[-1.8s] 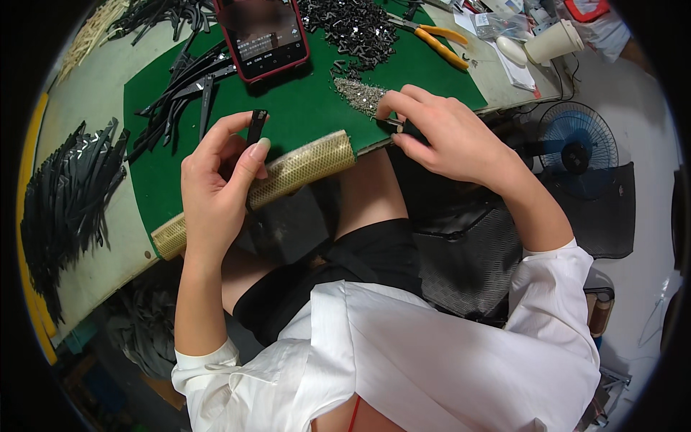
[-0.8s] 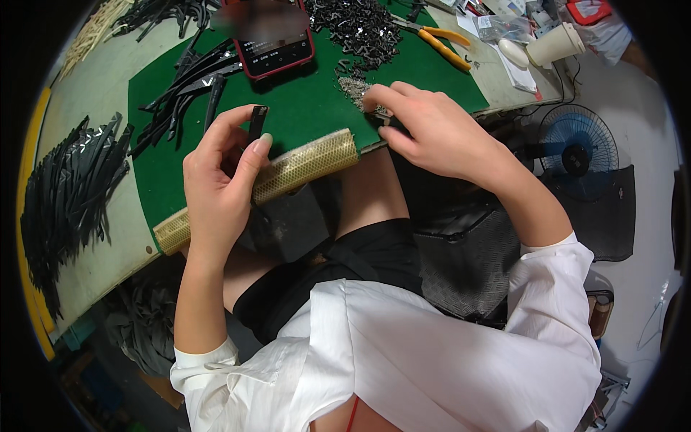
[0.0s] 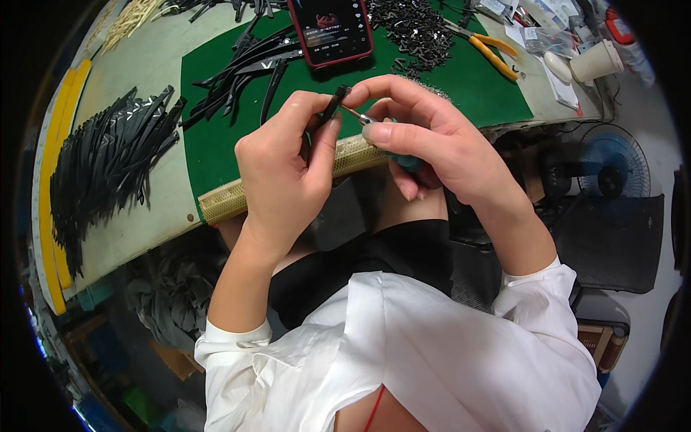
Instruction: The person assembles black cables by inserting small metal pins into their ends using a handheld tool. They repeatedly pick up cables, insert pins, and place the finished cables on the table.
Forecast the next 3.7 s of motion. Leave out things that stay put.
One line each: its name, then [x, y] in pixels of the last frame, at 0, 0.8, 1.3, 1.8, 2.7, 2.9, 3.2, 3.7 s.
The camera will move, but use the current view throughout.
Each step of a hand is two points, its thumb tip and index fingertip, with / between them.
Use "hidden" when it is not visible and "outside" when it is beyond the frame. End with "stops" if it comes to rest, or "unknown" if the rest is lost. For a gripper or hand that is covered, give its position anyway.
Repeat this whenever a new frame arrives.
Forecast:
small green-handled screwdriver: [391, 148] [445, 118] [439, 121] [431, 117] [382, 167] [359, 145] [382, 140] [450, 122]
bunch of black plastic strips: [323, 117] [209, 91] [245, 92] [262, 105] [320, 152] [322, 145] [265, 59] [237, 30]
black plastic strip: [271, 91] [275, 82] [278, 77] [282, 89] [317, 120] [319, 113] hidden hidden
left hand: [330, 121]/[329, 106] [270, 81]/[248, 81] [267, 94]/[268, 74] [289, 108]/[285, 84] [297, 154]/[315, 109] [296, 150]/[315, 111] [249, 78]/[247, 61] [247, 33]/[233, 31]
right hand: [373, 126]/[354, 112] [428, 123]/[434, 88] [440, 132]/[431, 113] [431, 126]/[420, 107] [367, 127]/[345, 121] [352, 138]/[359, 106] [358, 150]/[374, 97] [449, 130]/[445, 105]

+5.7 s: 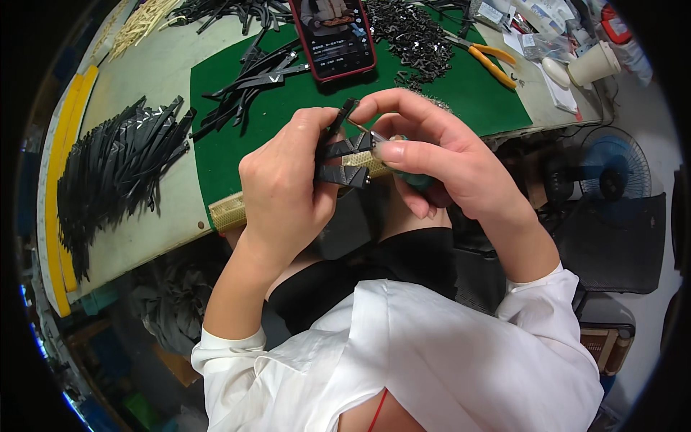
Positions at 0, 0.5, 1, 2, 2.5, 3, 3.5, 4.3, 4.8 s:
small green-handled screwdriver: [402, 165] [378, 147] [432, 146] [446, 134] [442, 130] [418, 132] [403, 164] [379, 149] [453, 138]
bunch of black plastic strips: [340, 164] [341, 166] [261, 68] [299, 152] [298, 150] [303, 152] [332, 164] [310, 113] [278, 62]
left hand: [326, 155]/[335, 116] [317, 154]/[328, 122] [253, 80]/[252, 58] [324, 155]/[331, 124] [317, 157]/[322, 125] [315, 159]/[327, 127] [325, 154]/[335, 117] [287, 119]/[293, 90] [273, 79]/[262, 63]
right hand: [382, 148]/[359, 124] [361, 152]/[365, 106] [410, 150]/[420, 110] [446, 141]/[440, 123] [441, 137]/[436, 118] [419, 138]/[407, 120] [387, 159]/[365, 127] [358, 160]/[376, 109] [441, 143]/[443, 109]

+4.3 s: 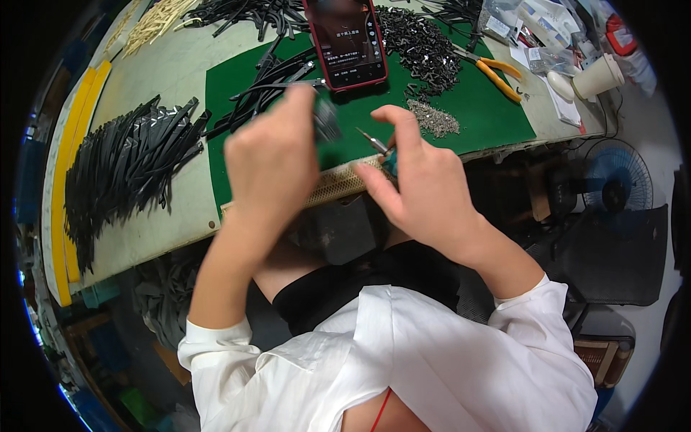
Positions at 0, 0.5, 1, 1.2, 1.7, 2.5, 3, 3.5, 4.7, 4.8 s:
small green-handled screwdriver: [389, 158] [459, 149] [450, 146] [445, 141] [438, 141] [409, 193] [400, 199] [398, 163] [443, 145] [445, 145]
bunch of black plastic strips: [323, 121] [292, 69] [259, 81] [257, 78] [272, 92] [345, 178] [350, 195] [289, 74] [298, 135] [299, 136]
left hand: [300, 125]/[308, 98] [287, 86]/[276, 69] [288, 81]/[286, 69] [286, 76]/[288, 61] [300, 97]/[299, 81] [322, 172]/[334, 128] [326, 185]/[339, 141] [274, 92]/[269, 75] [327, 150]/[330, 124] [329, 150]/[333, 124]
right hand: [368, 168]/[387, 119] [448, 154]/[450, 121] [451, 151]/[440, 132] [447, 149]/[437, 130] [439, 145]/[430, 127] [393, 173]/[363, 145] [388, 168]/[367, 152] [376, 175]/[391, 117] [443, 151]/[435, 133] [445, 151]/[436, 133]

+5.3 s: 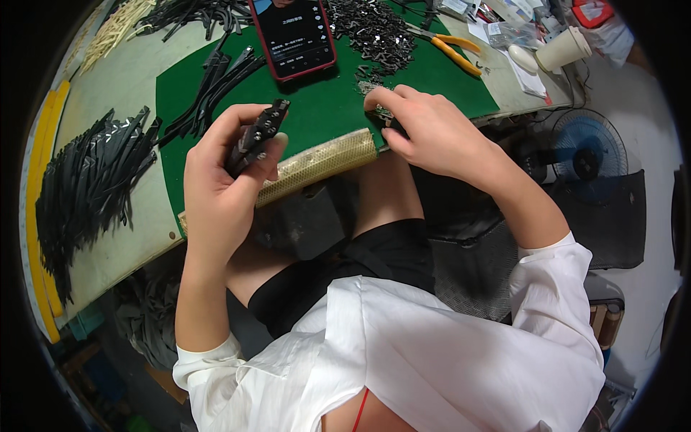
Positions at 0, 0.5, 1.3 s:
small green-handled screwdriver: [391, 122] [365, 172] [339, 153]
bunch of black plastic strips: [254, 140] [301, 172] [302, 147]
left hand: [271, 148]/[276, 117] [285, 165]/[290, 122] [265, 145]/[268, 116]
right hand: [393, 125]/[381, 110] [347, 164]/[321, 131] [321, 160]/[329, 105]

